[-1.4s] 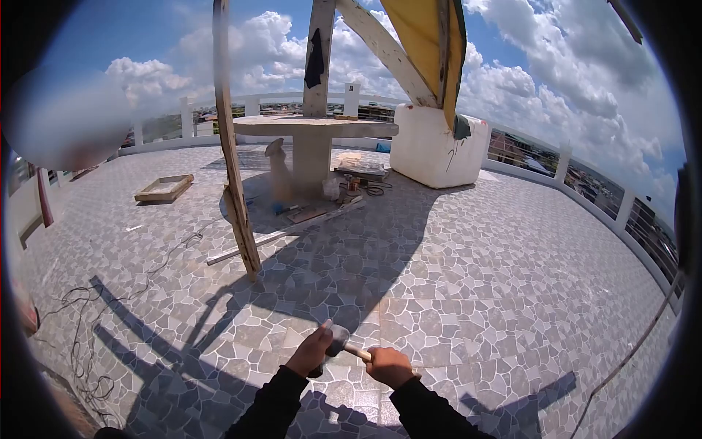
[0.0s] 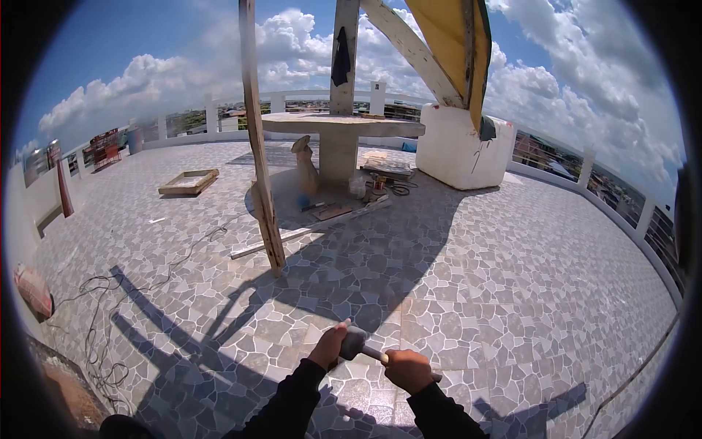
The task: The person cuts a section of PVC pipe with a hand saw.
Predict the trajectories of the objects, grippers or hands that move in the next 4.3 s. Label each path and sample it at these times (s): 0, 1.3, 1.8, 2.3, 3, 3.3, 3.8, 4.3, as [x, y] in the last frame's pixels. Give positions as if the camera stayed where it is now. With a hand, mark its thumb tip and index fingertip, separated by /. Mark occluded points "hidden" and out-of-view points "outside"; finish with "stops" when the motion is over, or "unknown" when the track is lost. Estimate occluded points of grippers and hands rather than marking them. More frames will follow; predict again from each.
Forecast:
rubber mallet with wooden handle: [356, 346] [347, 334] [336, 336] [345, 336] [341, 343] [356, 328] [339, 342] [354, 333]
dark gray curved sandpaper piece: [340, 349] [330, 337] [317, 350] [327, 351] [324, 328] [338, 348] [326, 329] [340, 343]
left hand: [344, 324]/[352, 322] [320, 307]/[340, 297] [317, 315]/[338, 302] [323, 317]/[343, 304] [313, 310]/[341, 306] [325, 316]/[350, 311] [328, 322]/[340, 305] [329, 315]/[346, 309]
right hand: [393, 363]/[394, 361] [366, 355]/[373, 363] [340, 365]/[345, 376] [352, 361]/[356, 371] [350, 367]/[360, 377] [362, 352]/[367, 367] [346, 367]/[353, 381] [360, 352]/[369, 369]

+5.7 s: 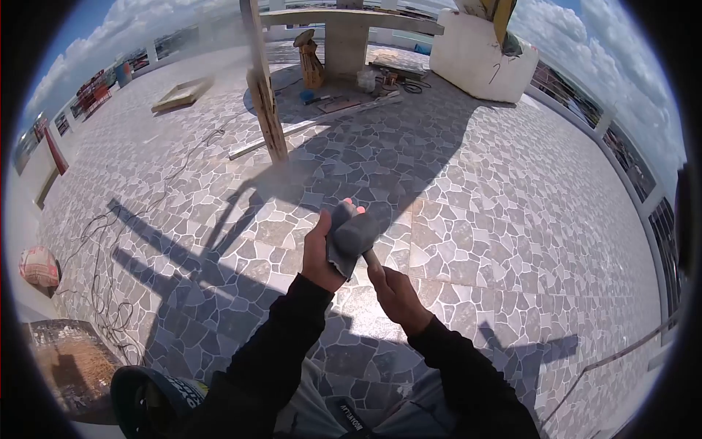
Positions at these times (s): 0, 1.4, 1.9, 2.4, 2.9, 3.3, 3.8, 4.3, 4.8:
rubber mallet with wooden handle: [359, 238] [361, 243] [378, 218] [427, 205] [416, 214] [391, 225] [387, 231] [391, 227] [387, 231]
dark gray curved sandpaper piece: [338, 248] [344, 239] [353, 246] [355, 236] [362, 219] [378, 212] [373, 217] [380, 227] [374, 222]
left hand: [323, 209]/[350, 203] [332, 205]/[362, 202] [333, 214]/[363, 211] [333, 206]/[369, 201] [364, 225]/[366, 202] [380, 233]/[378, 200] [380, 238]/[388, 215] [388, 242]/[376, 203] [373, 229]/[379, 201]
right hand: [372, 266]/[374, 286] [382, 264]/[394, 274] [380, 254]/[389, 260] [425, 228]/[419, 258] [428, 233]/[426, 270] [400, 249]/[400, 291] [394, 250]/[392, 287] stops

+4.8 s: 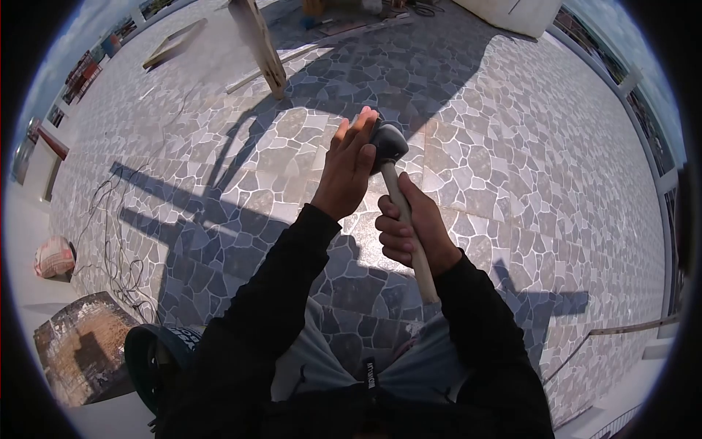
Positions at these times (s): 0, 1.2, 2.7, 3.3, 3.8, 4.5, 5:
rubber mallet with wooden handle: [388, 148] [435, 203] [451, 212] [448, 213] [444, 199] [433, 197] [420, 200]
dark gray curved sandpaper piece: [373, 137] [424, 212] [425, 208] [420, 209] [426, 212] [399, 203] [391, 204]
left hand: [372, 146]/[378, 113] [431, 229]/[423, 180] [416, 248]/[444, 202] [411, 247]/[437, 203] [408, 241]/[435, 196] [419, 200]/[417, 189] [414, 199]/[409, 183]
right hand: [403, 173]/[397, 211] [488, 147]/[488, 188] [499, 149]/[503, 178] [504, 150]/[509, 178] [510, 148]/[512, 173] [523, 154]/[518, 183] [509, 157]/[506, 183]

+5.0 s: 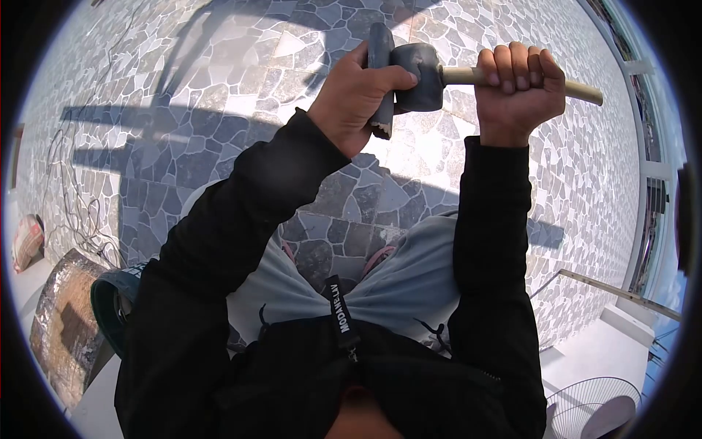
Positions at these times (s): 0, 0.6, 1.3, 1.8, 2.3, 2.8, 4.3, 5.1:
rubber mallet with wooden handle: [422, 78] [426, 62] [424, 67] [430, 60] [426, 51] [381, 23] outside outside
dark gray curved sandpaper piece: [381, 79] [380, 76] [376, 91] [381, 70] [419, 72] hidden outside [265, 16]
left hand: [416, 74]/[407, 56] [416, 62]/[404, 39] [412, 55]/[412, 31] [414, 42]/[409, 33] [439, 67]/[407, 43] [413, 43]/[398, 6] outside outside
right hand: [549, 56]/[538, 85] [525, 46]/[506, 65] [519, 46]/[507, 67] [531, 53]/[516, 74] [512, 34]/[486, 49] outside/[440, 4] [133, 333]/[125, 325] [120, 341]/[121, 336]

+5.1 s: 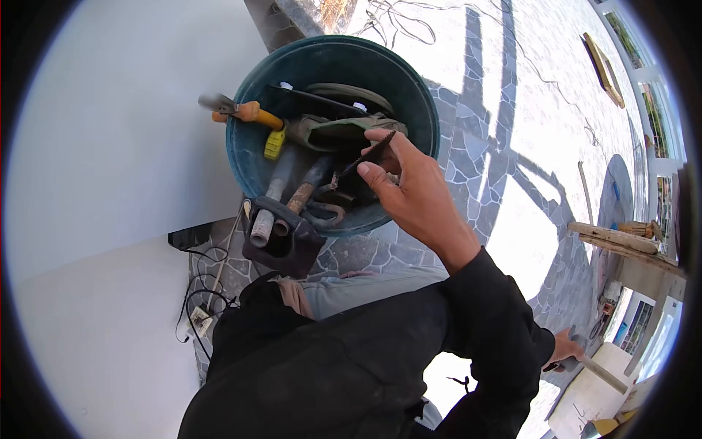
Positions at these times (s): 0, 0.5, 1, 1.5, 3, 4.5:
rubber mallet with wooden handle: [576, 351] [570, 359] [570, 354] [569, 350] [565, 380] [536, 390]
dark gray curved sandpaper piece: [554, 364] [549, 367] [551, 360] [553, 353] [570, 366] [537, 377]
hand saw with yellowish handle: [353, 167] [453, 190] [563, 273] [616, 381] [529, 414] [521, 405]
left hand: [582, 364]/[577, 350] [578, 369]/[572, 356] [575, 366]/[568, 353] [585, 341]/[581, 338] [562, 389]/[584, 361] [560, 385]/[558, 378]
right hand: [371, 156]/[370, 149] [529, 172]/[526, 170] [631, 372]/[639, 369] unknown

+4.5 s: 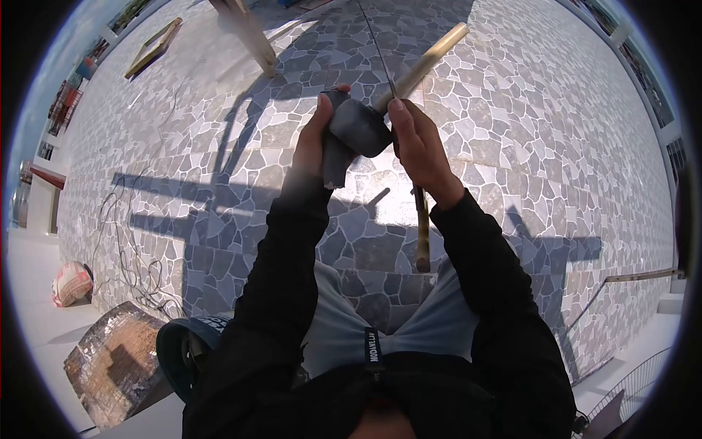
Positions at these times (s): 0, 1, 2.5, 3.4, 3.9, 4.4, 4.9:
rubber mallet with wooden handle: [362, 126] [309, 108] [325, 111] [316, 108] [329, 111] stops
dark gray curved sandpaper piece: [332, 148] [294, 142] [306, 140] [299, 138] [309, 136] stops
hand saw with yellowish handle: [404, 132] [360, 153] [365, 145] [363, 138] [366, 141] [366, 143] [367, 132]
left hand: [325, 100]/[345, 86] [274, 110]/[309, 67] [300, 104]/[322, 70] [286, 100]/[310, 69] [311, 105]/[323, 69] stops
right hand: [396, 103]/[381, 117] [359, 137]/[348, 173] [364, 132]/[353, 164] [367, 135]/[353, 157] [372, 131]/[358, 154] [367, 133]/[356, 151] [374, 128]/[351, 150]

